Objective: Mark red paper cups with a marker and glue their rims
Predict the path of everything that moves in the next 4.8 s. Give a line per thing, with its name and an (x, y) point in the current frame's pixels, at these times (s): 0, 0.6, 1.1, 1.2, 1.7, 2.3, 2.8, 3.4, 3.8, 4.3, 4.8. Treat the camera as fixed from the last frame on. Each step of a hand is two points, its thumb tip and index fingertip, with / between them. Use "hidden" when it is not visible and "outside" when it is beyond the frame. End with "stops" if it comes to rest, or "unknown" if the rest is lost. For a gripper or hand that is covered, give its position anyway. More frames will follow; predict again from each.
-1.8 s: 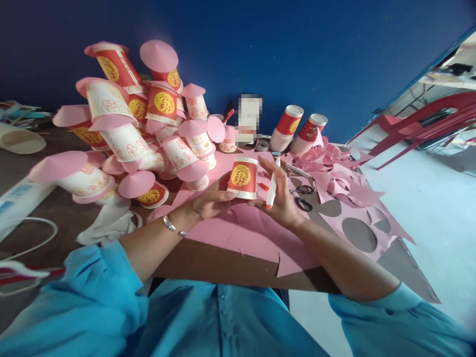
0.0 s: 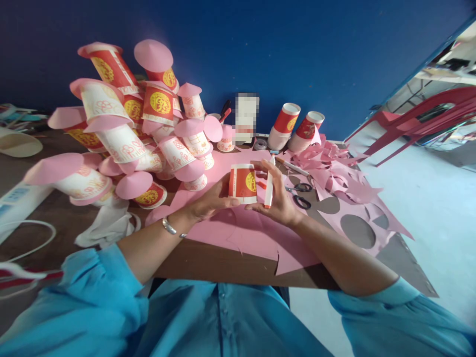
red paper cup with gold emblem: (243, 183) (236, 175) (236, 177) (236, 177) (238, 180) stops
white marker with red end: (269, 185) (277, 215) (279, 214) (278, 214) (275, 217) (273, 217) (276, 218) (273, 218) stops
right hand: (242, 212)/(261, 160) (258, 205)/(249, 185) (256, 204)/(254, 202) (255, 203)/(254, 204) (253, 204)/(252, 208) (255, 204)/(253, 210) (256, 204)/(254, 211) (255, 203)/(252, 210) (255, 201)/(252, 207) (257, 202)/(255, 209) (255, 204)/(253, 211)

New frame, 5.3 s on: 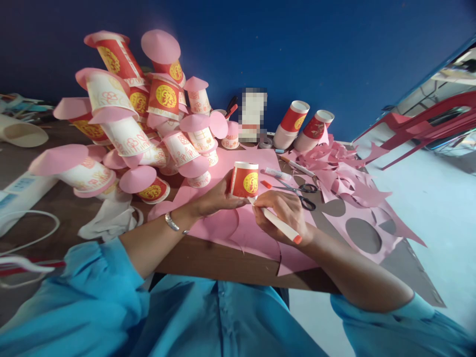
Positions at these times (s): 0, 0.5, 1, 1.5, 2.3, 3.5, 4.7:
white marker with red end: (275, 220) (278, 218) (277, 218) (279, 217) (279, 218) (286, 217) (269, 198)
right hand: (257, 204)/(256, 210) (261, 200)/(258, 208) (261, 200)/(259, 209) (262, 198)/(260, 206) (263, 199)/(260, 208) (262, 200)/(260, 199) (253, 197)/(253, 186)

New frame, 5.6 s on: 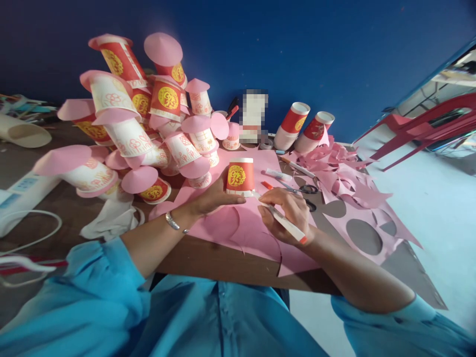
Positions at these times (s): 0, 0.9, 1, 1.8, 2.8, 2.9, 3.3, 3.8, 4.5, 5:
right hand: (260, 205)/(257, 204) (259, 206)/(255, 211) (260, 206)/(256, 211) (259, 203)/(255, 209) (260, 203)/(256, 209) (260, 203)/(256, 210) (260, 205)/(257, 213) (259, 201)/(258, 194) (259, 206)/(255, 207) (260, 203)/(256, 207)

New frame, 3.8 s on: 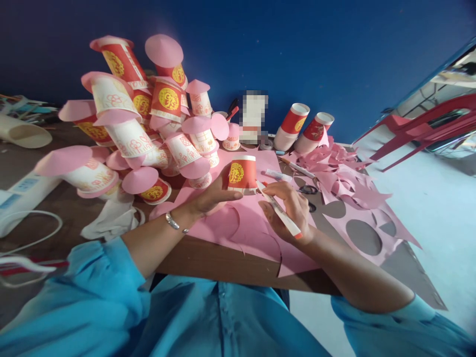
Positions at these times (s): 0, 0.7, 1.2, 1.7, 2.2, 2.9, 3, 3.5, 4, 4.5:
white marker with red end: (280, 211) (279, 222) (277, 220) (279, 221) (277, 218) (278, 218) (278, 218) (281, 221) (276, 217) (271, 219)
right hand: (259, 202)/(259, 195) (260, 207)/(255, 207) (261, 203)/(256, 207) (262, 205)/(257, 211) (260, 202)/(256, 207) (262, 200)/(257, 205) (262, 200)/(258, 206) (262, 202)/(259, 209) (259, 201)/(256, 198) (253, 209)/(250, 203)

